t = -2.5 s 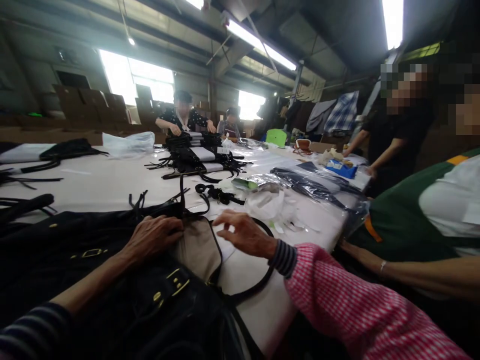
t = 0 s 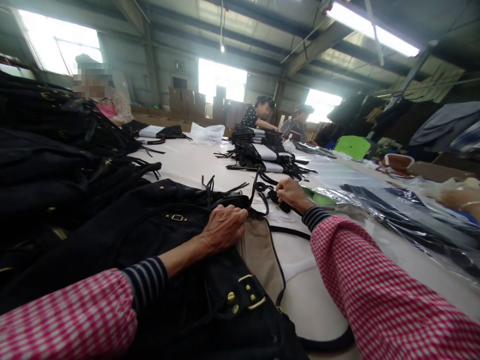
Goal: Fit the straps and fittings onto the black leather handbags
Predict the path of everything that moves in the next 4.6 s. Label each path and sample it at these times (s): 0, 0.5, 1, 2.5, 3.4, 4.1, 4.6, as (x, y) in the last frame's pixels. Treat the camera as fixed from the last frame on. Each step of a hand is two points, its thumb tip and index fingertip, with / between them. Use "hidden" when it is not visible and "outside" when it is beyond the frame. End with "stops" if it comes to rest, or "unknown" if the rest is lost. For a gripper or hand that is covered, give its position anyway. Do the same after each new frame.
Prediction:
black leather handbag with gold buckles: (191, 275) (193, 276) (193, 277) (192, 288) stops
bundled black strap with metal clasp: (283, 204) (281, 204) (287, 224) (287, 235) (271, 221) stops

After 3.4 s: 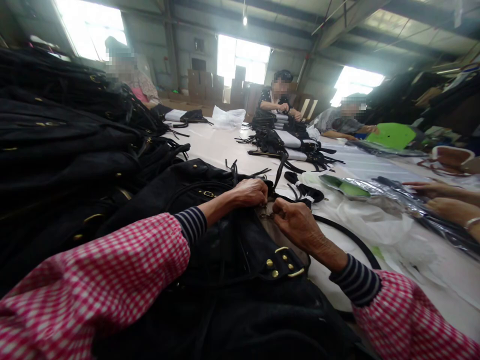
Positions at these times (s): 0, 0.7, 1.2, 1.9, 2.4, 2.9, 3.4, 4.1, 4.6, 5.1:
black leather handbag with gold buckles: (221, 255) (222, 255) (222, 255) (223, 249) (224, 250) (221, 235) (230, 219) (231, 248) (232, 253) (232, 255)
bundled black strap with metal clasp: (299, 204) (299, 204) (300, 204) (306, 206) (305, 208) (304, 205) (312, 206) (298, 195) (294, 194) (293, 193)
left hand: (262, 202)/(264, 204) (262, 202)/(264, 204) (262, 202)/(264, 204) (264, 203)/(264, 205) (259, 206)/(266, 206) (261, 206)/(263, 206) (261, 203)/(260, 203) (281, 200)/(277, 200) (284, 206)/(280, 206) (282, 203)/(285, 198)
right hand: (278, 216)/(276, 217) (280, 216)/(278, 217) (278, 214)/(276, 214) (277, 210)/(273, 209) (274, 210)/(269, 206) (274, 212)/(269, 207) (276, 212)/(276, 209) (285, 198)/(281, 204) (298, 190)/(295, 189) (293, 194)/(288, 194)

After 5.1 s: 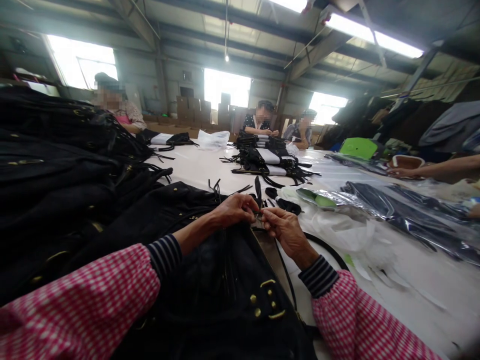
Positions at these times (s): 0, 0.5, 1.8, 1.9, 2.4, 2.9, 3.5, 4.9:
black leather handbag with gold buckles: (209, 280) (210, 282) (211, 274) (212, 263) (212, 257) (205, 277) (199, 272) (212, 234)
bundled black strap with metal clasp: (266, 210) (266, 209) (263, 210) (265, 211) (269, 208) (278, 220) (283, 226) hidden
left hand: (256, 221)/(260, 216) (258, 220)/(259, 221) (258, 218)/(258, 220) (258, 218)/(258, 221) (258, 216)/(256, 219) (253, 222)/(264, 219) (240, 212)/(248, 219) (266, 240)/(266, 237)
right hand: (265, 212)/(262, 212) (263, 214)/(261, 214) (261, 217)/(262, 221) (261, 216)/(262, 221) (260, 215)/(261, 220) (272, 210)/(272, 213) (298, 219)/(286, 215) (279, 220)/(277, 213)

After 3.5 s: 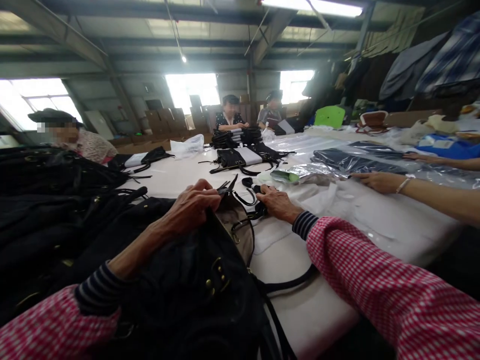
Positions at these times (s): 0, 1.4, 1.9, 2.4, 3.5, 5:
black leather handbag with gold buckles: (169, 275) (187, 239) (197, 249) (197, 255) (198, 263) (196, 260)
left hand: (204, 211)/(211, 215) (239, 229)/(241, 226) (239, 190)/(231, 196) (237, 188)/(232, 191) (225, 182)/(222, 187) (228, 183)/(224, 183)
right hand: (268, 201)/(259, 201) (251, 207)/(248, 201) (242, 202)/(241, 199) (238, 198)/(240, 200) (233, 192)/(231, 192) (234, 193)/(232, 196)

